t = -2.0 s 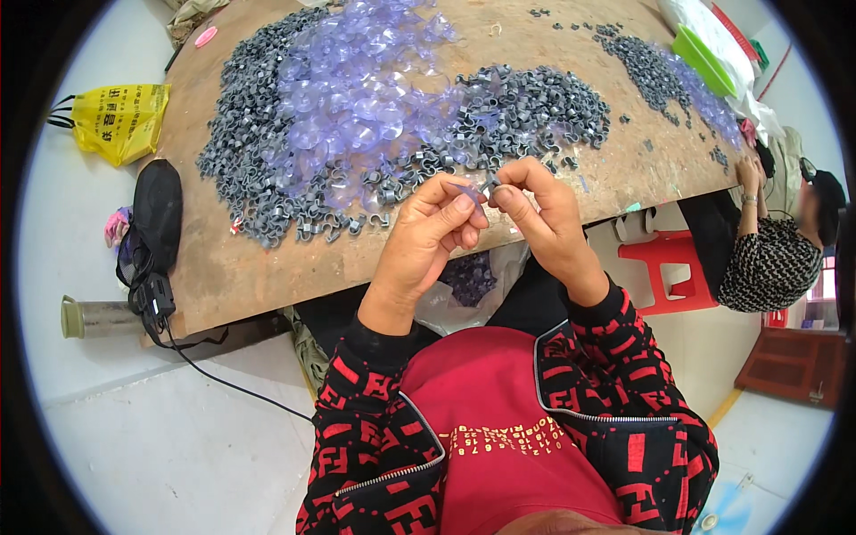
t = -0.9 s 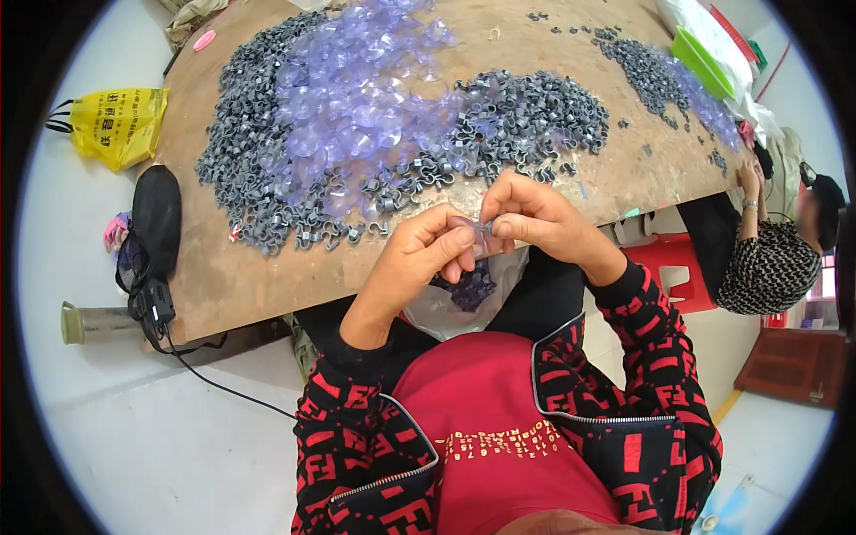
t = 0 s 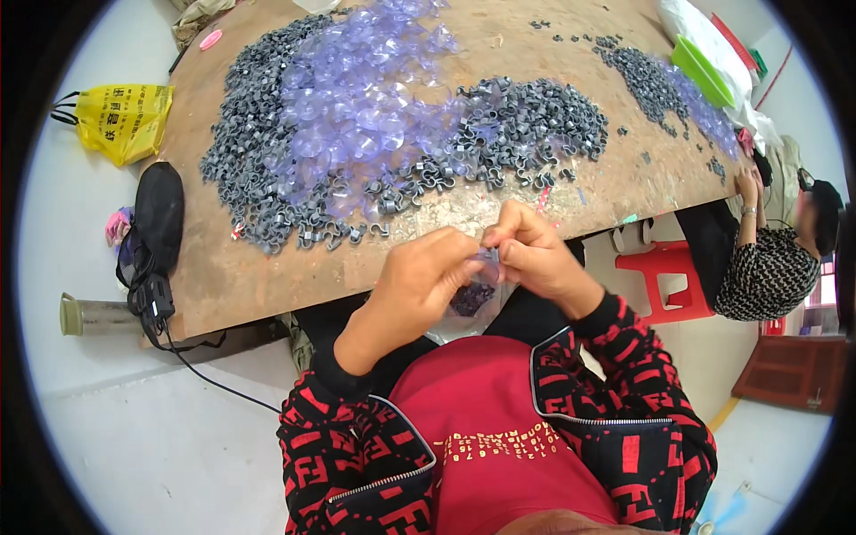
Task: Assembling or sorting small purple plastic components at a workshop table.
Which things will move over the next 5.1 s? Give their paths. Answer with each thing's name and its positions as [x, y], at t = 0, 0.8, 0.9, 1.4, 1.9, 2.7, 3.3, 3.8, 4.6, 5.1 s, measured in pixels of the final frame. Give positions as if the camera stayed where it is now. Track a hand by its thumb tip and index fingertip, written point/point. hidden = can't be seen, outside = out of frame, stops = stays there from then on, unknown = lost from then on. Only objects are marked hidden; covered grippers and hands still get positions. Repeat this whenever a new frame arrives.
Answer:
translucent purple suction cup: [486, 265] [475, 266] [487, 281] [476, 274] [483, 288] [480, 285] [481, 285] hidden hidden hidden
gray plastic clip: [492, 253] [487, 261] [496, 274] [487, 263] [491, 282] [492, 285] [490, 278] hidden hidden hidden
gray plastic clip: hidden hidden hidden hidden hidden hidden hidden [563, 170] [443, 165] [468, 189]
left hand: [480, 265]/[478, 262] [466, 257]/[477, 268] [476, 266]/[483, 277] [470, 270]/[466, 259] [474, 276]/[477, 281] [473, 282]/[482, 290] [475, 280]/[480, 276] [420, 206]/[422, 196] [416, 148]/[413, 142] [450, 193]/[444, 176]
right hand: [504, 253]/[499, 249] [498, 272]/[499, 258] [505, 280]/[505, 263] [504, 263]/[500, 251] [503, 288]/[499, 278] [505, 285]/[503, 277] [501, 277]/[493, 268] [570, 176]/[568, 163] [454, 173]/[446, 154] [477, 193]/[471, 179]

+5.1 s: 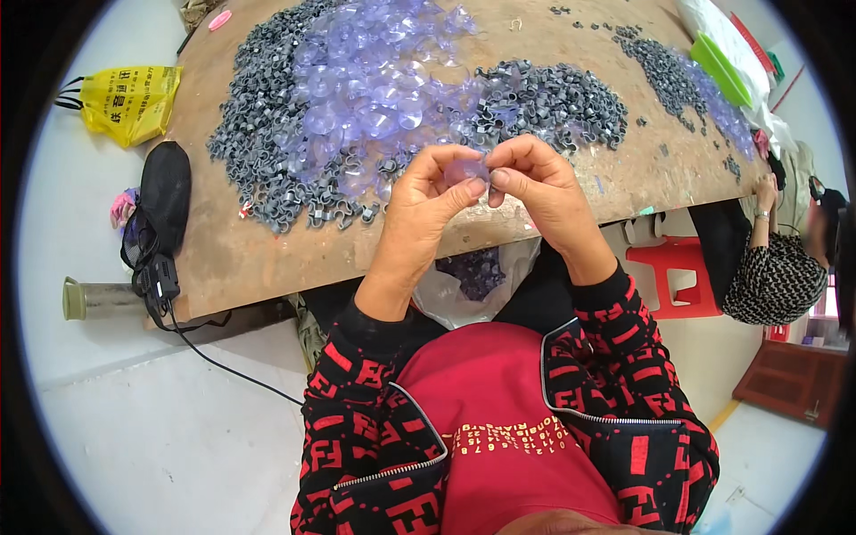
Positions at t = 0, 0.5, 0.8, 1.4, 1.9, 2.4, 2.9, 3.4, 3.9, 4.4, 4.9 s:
translucent purple suction cup: [465, 173] [470, 177] [479, 179] [490, 190] [490, 186] [492, 197] [509, 248] [507, 235] [515, 240] [518, 241] [501, 251]
gray plastic clip: [490, 171] [521, 170] [514, 180] [523, 164] [511, 178] [505, 189] [519, 236] [515, 228] [519, 227] [521, 229] [514, 233]
left hand: [471, 174]/[466, 157] [460, 174]/[474, 155] [471, 179]/[474, 159] [487, 192]/[487, 176] [485, 184]/[491, 179] [482, 194]/[486, 187] [499, 243]/[502, 247] [494, 238]/[495, 231] [502, 244]/[504, 232] [502, 243]/[507, 237] [500, 253]/[501, 244]
right hand: [499, 175]/[494, 160] [521, 185]/[524, 152] [507, 198]/[514, 164] [526, 169]/[523, 154] [533, 169]/[516, 168] [523, 179]/[515, 176] [527, 255]/[527, 225] [525, 240]/[520, 223] [533, 227]/[522, 221] [531, 227]/[522, 223] [517, 243]/[513, 228]

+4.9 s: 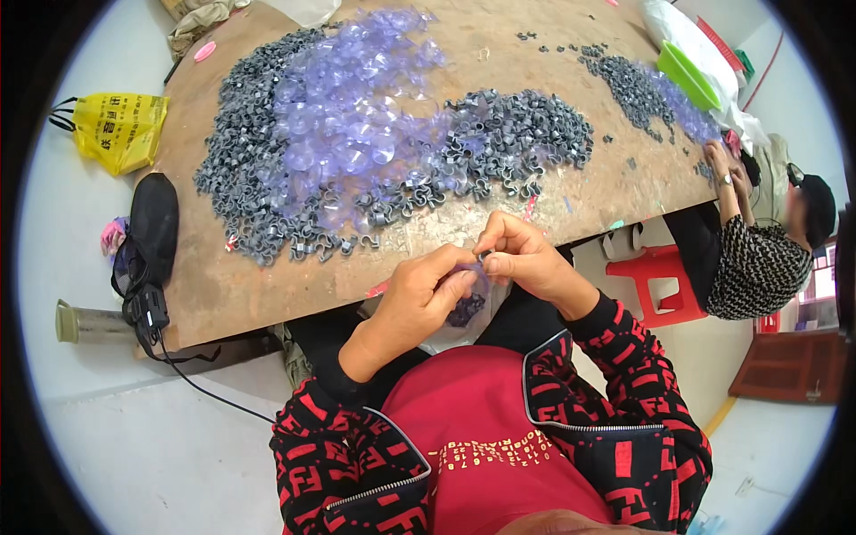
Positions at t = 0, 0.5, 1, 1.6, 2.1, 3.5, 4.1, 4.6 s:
translucent purple suction cup: hidden hidden hidden hidden hidden [423, 191] [443, 202] [440, 206]
gray plastic clip: hidden hidden hidden [501, 169] [474, 181] [463, 176] [453, 186] [455, 188]
left hand: [471, 276]/[471, 267] [449, 315]/[446, 308] [349, 192]/[343, 184] [371, 158]/[379, 151] [375, 150]/[372, 135] [416, 196]/[427, 176] [441, 202]/[439, 183] [439, 204]/[435, 182]
right hand: [486, 265]/[482, 252] [525, 198]/[523, 184] [531, 189]/[529, 185] [503, 173]/[498, 150] [484, 180]/[474, 166] [477, 182]/[467, 156] [465, 196]/[459, 172] [471, 198]/[466, 176]

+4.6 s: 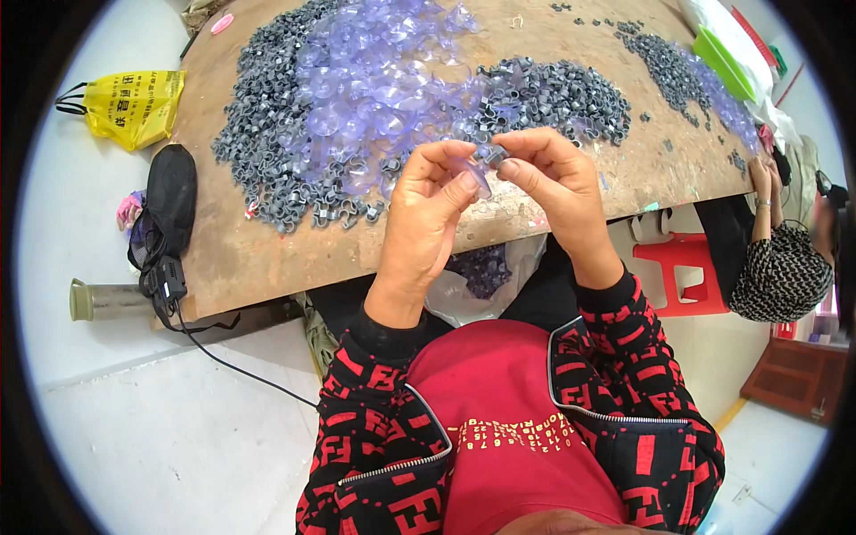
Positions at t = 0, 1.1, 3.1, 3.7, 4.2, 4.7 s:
gray plastic clip: [491, 155] [498, 165] hidden hidden [503, 170] [499, 173]
left hand: [473, 171]/[470, 147] [480, 181]/[484, 165] [466, 166]/[472, 164] [473, 176]/[477, 169] [478, 183]/[486, 179] [480, 184]/[486, 180]
right hand: [508, 167]/[503, 143] [506, 174]/[501, 153] [507, 184]/[490, 162] [517, 188]/[491, 171] [518, 178]/[510, 153] [512, 182]/[513, 167]

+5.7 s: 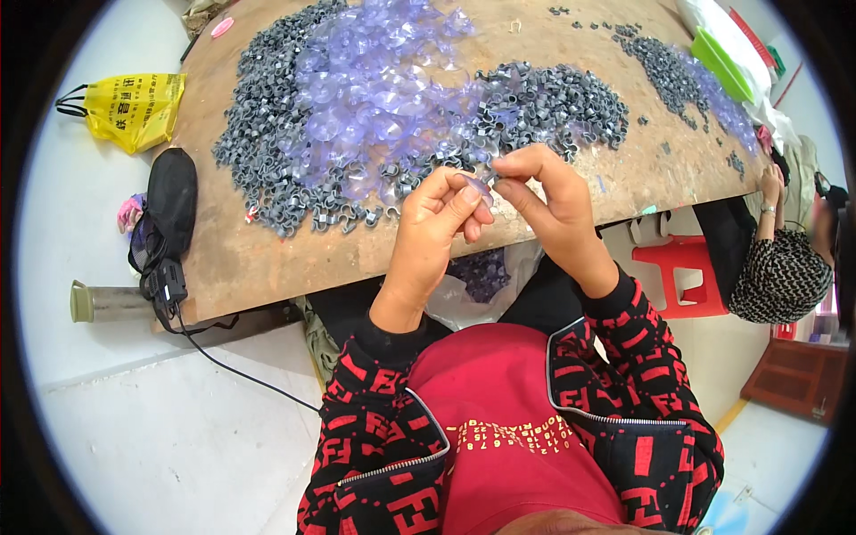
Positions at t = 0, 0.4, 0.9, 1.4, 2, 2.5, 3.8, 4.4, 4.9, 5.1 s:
translucent purple suction cup: [477, 187] [490, 220] [500, 233] [504, 234] [502, 272] [497, 298] [495, 298] [494, 286] [502, 276] [498, 279]
gray plastic clip: [491, 178] [503, 221] [523, 229] [512, 222] [514, 267] [511, 301] [508, 301] [507, 282] [510, 266] [509, 273]
left hand: [473, 187]/[478, 190] [483, 214]/[487, 224] [496, 228]/[500, 224] [490, 227]/[491, 227] [494, 265]/[494, 272] [493, 283]/[494, 291] [487, 286]/[490, 288] [486, 280]/[491, 282] [492, 273]/[491, 268] [483, 265]/[488, 283]
right hand: [505, 185]/[500, 169] [521, 226]/[512, 223] [524, 241]/[521, 216] [526, 221]/[518, 216] [523, 276]/[527, 258] [523, 310]/[531, 286] [520, 307]/[531, 285] [515, 301]/[527, 273] [520, 264]/[523, 253] [514, 287]/[526, 264]

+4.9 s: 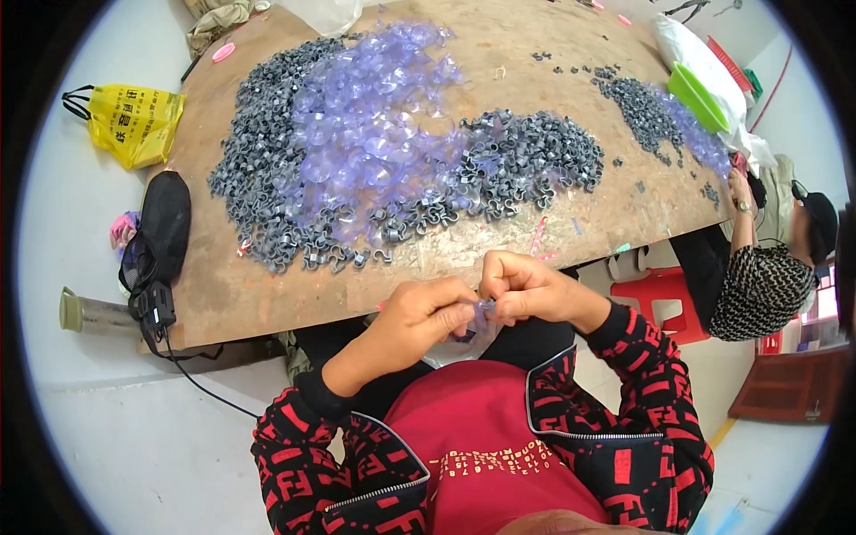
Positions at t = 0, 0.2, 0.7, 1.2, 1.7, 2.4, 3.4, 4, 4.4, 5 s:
translucent purple suction cup: [481, 316] [478, 319] [475, 309] [479, 329] [477, 311] [484, 291] [473, 242] [468, 246] [480, 266] [480, 319]
gray plastic clip: [490, 306] [489, 313] [487, 303] [487, 322] [484, 303] [490, 283] [494, 252] [491, 240] [491, 257] [494, 309]
left hand: [472, 313]/[472, 309] [464, 306]/[469, 322] [473, 308]/[471, 313] [474, 320]/[472, 323] [472, 307]/[470, 306] [472, 296]/[475, 279] [467, 244]/[462, 228] [463, 244]/[470, 223] [458, 263]/[472, 248] [470, 316]/[476, 309]
right hand: [499, 304]/[501, 294] [493, 325]/[504, 304] [490, 312]/[494, 297] [497, 330]/[506, 312] [491, 302]/[494, 294] [501, 284]/[503, 276] [483, 276]/[500, 238] [484, 264]/[489, 223] [490, 274]/[491, 242] [502, 328]/[499, 296]

